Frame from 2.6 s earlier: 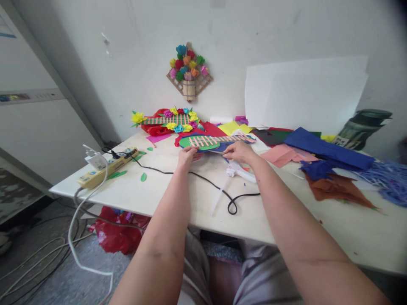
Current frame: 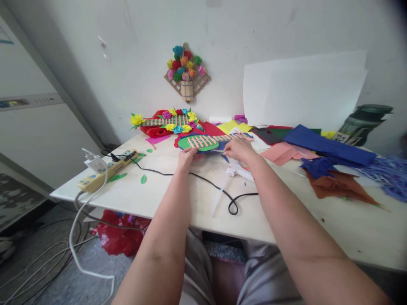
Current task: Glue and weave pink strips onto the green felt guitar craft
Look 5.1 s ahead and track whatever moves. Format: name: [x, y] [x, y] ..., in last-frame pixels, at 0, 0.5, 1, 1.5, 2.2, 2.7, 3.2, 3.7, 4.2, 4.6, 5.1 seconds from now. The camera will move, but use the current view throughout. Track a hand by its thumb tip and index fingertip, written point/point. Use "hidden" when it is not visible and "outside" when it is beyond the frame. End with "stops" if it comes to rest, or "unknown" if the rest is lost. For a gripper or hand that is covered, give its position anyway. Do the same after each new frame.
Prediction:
black-handled scissors: [222, 152] [218, 153] [213, 154] [212, 155] [212, 154] [212, 154] [214, 154] [211, 155] [212, 154] [215, 153] [216, 152]
right hand: [225, 153]/[224, 152] [222, 155]/[219, 156] [217, 156]/[213, 154] [215, 156]/[212, 154] [216, 155]/[213, 153] [215, 155]/[213, 154] [217, 155]/[214, 153] [215, 156]/[212, 155] [217, 155]/[213, 154] [218, 155]/[215, 153] [219, 153]/[215, 151]

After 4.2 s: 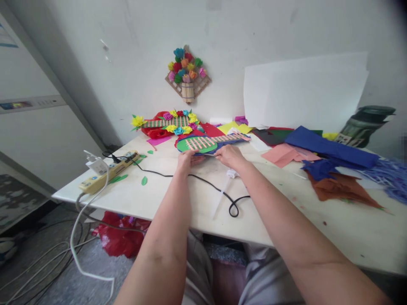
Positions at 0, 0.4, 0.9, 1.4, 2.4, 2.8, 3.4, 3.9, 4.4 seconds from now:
left hand: [195, 153]/[199, 150] [194, 152]/[199, 149] [201, 156]/[201, 149] [204, 153]/[201, 148] [201, 155]/[201, 150] [196, 156]/[196, 151] stops

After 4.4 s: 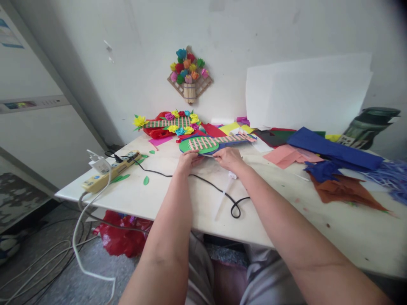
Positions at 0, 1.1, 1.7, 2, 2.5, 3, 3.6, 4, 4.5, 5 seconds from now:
green felt guitar craft with pink strips: [210, 144] [211, 144] [208, 143] [207, 141] [210, 144] [211, 144] [214, 145] [214, 144] [213, 138] [216, 135]
left hand: [198, 156]/[198, 151] [193, 148]/[193, 151] [193, 153]/[195, 151] [194, 152]/[196, 150] [195, 151]/[195, 150] [194, 152]/[196, 150] [195, 153]/[197, 151] [196, 152]/[197, 150] [198, 149]/[199, 147] [197, 148]/[199, 147]
right hand: [216, 158]/[213, 156] [212, 158]/[210, 156] [211, 158]/[211, 159] [212, 158]/[211, 158] [215, 158]/[213, 158] [218, 158]/[216, 157] [218, 158]/[215, 157] [221, 158]/[218, 156] [219, 155]/[216, 153] [220, 149]/[218, 144]

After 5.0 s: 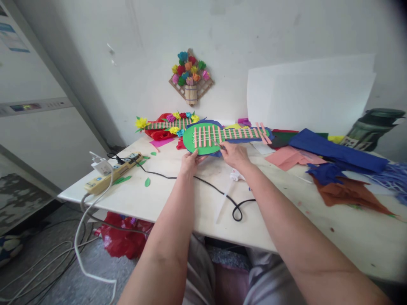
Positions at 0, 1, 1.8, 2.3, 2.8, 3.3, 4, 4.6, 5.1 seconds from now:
green felt guitar craft with pink strips: [217, 136] [224, 116] [225, 116] [224, 120] [225, 118] [223, 119] [226, 128] [228, 132] [222, 136]
black-handled scissors: hidden hidden [226, 154] [227, 154] [227, 154] [221, 157] [233, 155] [230, 157] [241, 154]
left hand: [198, 150]/[200, 149] [204, 146]/[206, 145] [209, 155]/[210, 150] [207, 154]/[208, 152] [209, 154]/[212, 153] [209, 148]/[208, 155] [204, 150]/[202, 154] [207, 148]/[210, 156] [202, 149]/[204, 155]

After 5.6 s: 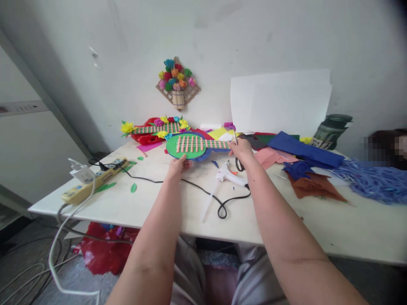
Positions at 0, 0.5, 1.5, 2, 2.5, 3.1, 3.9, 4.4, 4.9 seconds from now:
green felt guitar craft with pink strips: [200, 145] [200, 149] [202, 147] [202, 149] [203, 152] [190, 149] [197, 154] stops
black-handled scissors: [237, 152] [237, 161] [272, 156] hidden hidden hidden hidden hidden hidden
white hot glue gun: [228, 176] [228, 176] [228, 176] [230, 173] [244, 172] [241, 172] [253, 173] stops
pink paper sheet: [273, 158] [273, 158] [289, 153] [284, 159] stops
left hand: [187, 154]/[188, 158] [188, 155]/[189, 158] [189, 156]/[190, 158] [187, 157]/[190, 158] [183, 160]/[184, 162] [170, 160]/[173, 161] [177, 163]/[176, 164] [177, 165]/[179, 160] [184, 168]/[187, 165]
right hand: [229, 144]/[228, 149] [232, 164]/[237, 164] [272, 160]/[272, 159] [234, 178]/[234, 173] [243, 162]/[247, 163] [236, 173]/[244, 168] [241, 161]/[244, 161] [201, 155]/[202, 154] [204, 165]/[204, 161]

